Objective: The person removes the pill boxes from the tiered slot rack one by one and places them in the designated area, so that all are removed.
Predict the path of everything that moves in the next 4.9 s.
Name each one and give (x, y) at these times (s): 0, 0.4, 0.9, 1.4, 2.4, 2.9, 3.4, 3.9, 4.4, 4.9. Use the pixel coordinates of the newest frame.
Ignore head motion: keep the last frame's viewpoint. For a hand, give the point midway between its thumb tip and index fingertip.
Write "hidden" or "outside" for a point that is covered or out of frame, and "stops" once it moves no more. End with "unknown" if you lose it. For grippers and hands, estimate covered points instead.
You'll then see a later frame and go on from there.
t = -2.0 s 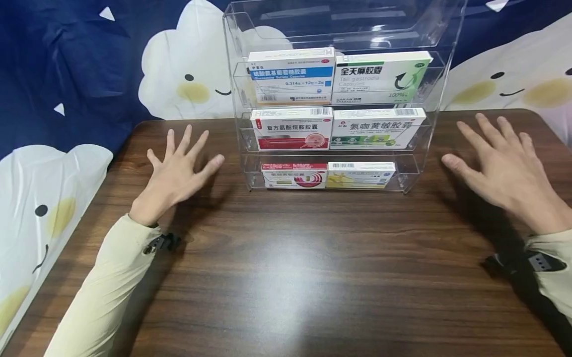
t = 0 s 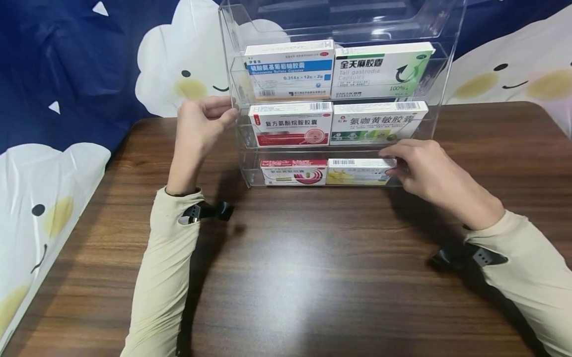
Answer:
small yellow and white pill box: (360, 173) (361, 169) (370, 148) (372, 177) (358, 201) (357, 201) (356, 198) (347, 206) stops
right hand: (392, 162) (394, 161) (409, 143) (410, 167) (394, 189) (378, 212) (375, 206) (335, 172) (328, 171) (328, 169)

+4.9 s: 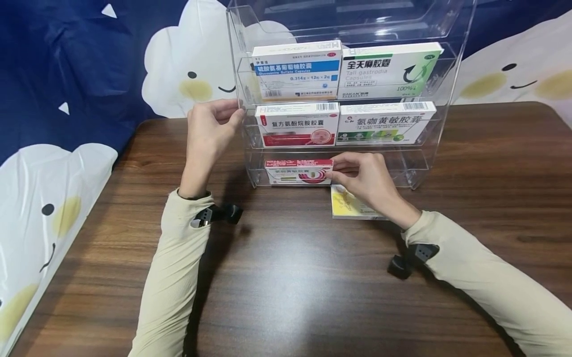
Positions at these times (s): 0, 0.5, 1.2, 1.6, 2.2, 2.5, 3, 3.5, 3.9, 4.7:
small white pill box with pink rings: (299, 172) (303, 163) (305, 172) (301, 179) (297, 191) (298, 197) stops
right hand: (335, 169) (340, 164) (345, 172) (341, 179) (333, 188) (332, 190) (331, 193) (317, 212) (317, 210) (351, 164)

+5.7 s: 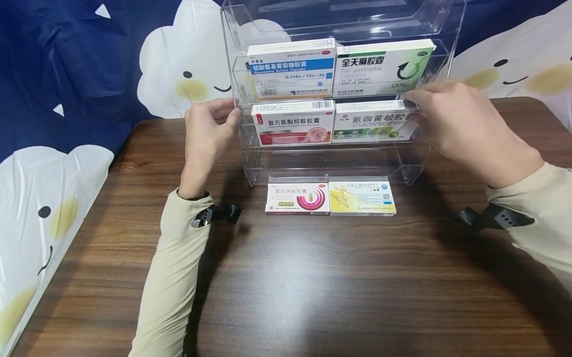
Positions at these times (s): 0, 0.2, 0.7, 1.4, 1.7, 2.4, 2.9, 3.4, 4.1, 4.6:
white pill box with green picture strip: (380, 121) (381, 120) (401, 102) (412, 133) (398, 166) (378, 234) (379, 240) (376, 241) (374, 238) (375, 235)
right hand: (416, 109) (417, 111) (456, 92) (466, 117) (450, 153) (417, 217) (413, 225) (416, 221) (387, 251) (388, 249)

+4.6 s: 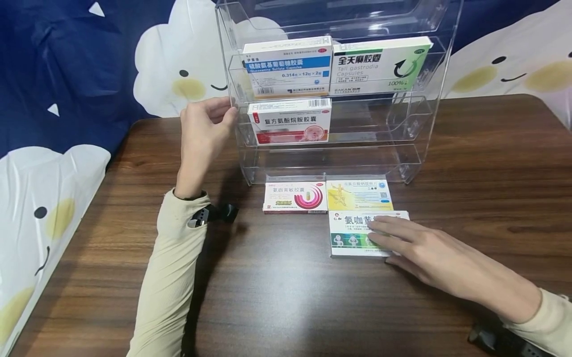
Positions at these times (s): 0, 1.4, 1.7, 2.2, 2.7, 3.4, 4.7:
red and white pill box: (290, 122) (290, 122) (290, 122) (290, 122) (307, 116) (330, 126) (294, 218)
right hand: (385, 248) (351, 130) (341, 120) (331, 122) (348, 110) (376, 124) (339, 208)

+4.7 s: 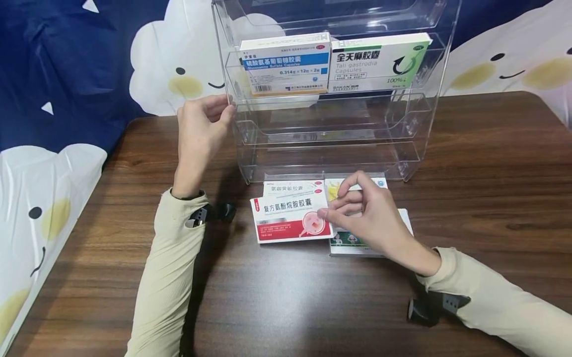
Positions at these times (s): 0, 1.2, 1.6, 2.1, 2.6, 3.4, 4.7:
red and white pill box: (292, 217) (285, 238) (289, 233) stops
right hand: (338, 206) (302, 259) (314, 248) (315, 245) (312, 238) (408, 78) (422, 46)

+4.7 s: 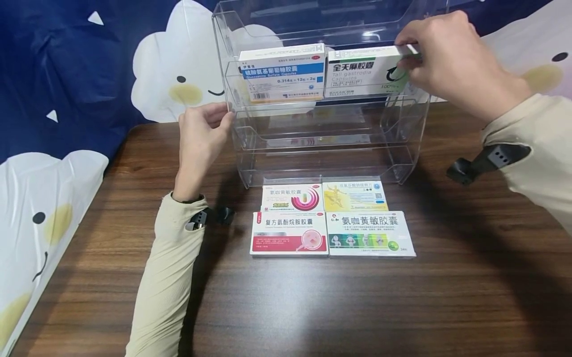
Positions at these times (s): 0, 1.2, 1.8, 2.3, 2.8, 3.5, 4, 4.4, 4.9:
green and white pill box with curved arrow: (373, 71) (400, 51) (417, 73) (433, 93) (429, 145) (421, 175) (417, 200) (415, 222) (401, 265)
right hand: (412, 56) (454, 32) unknown

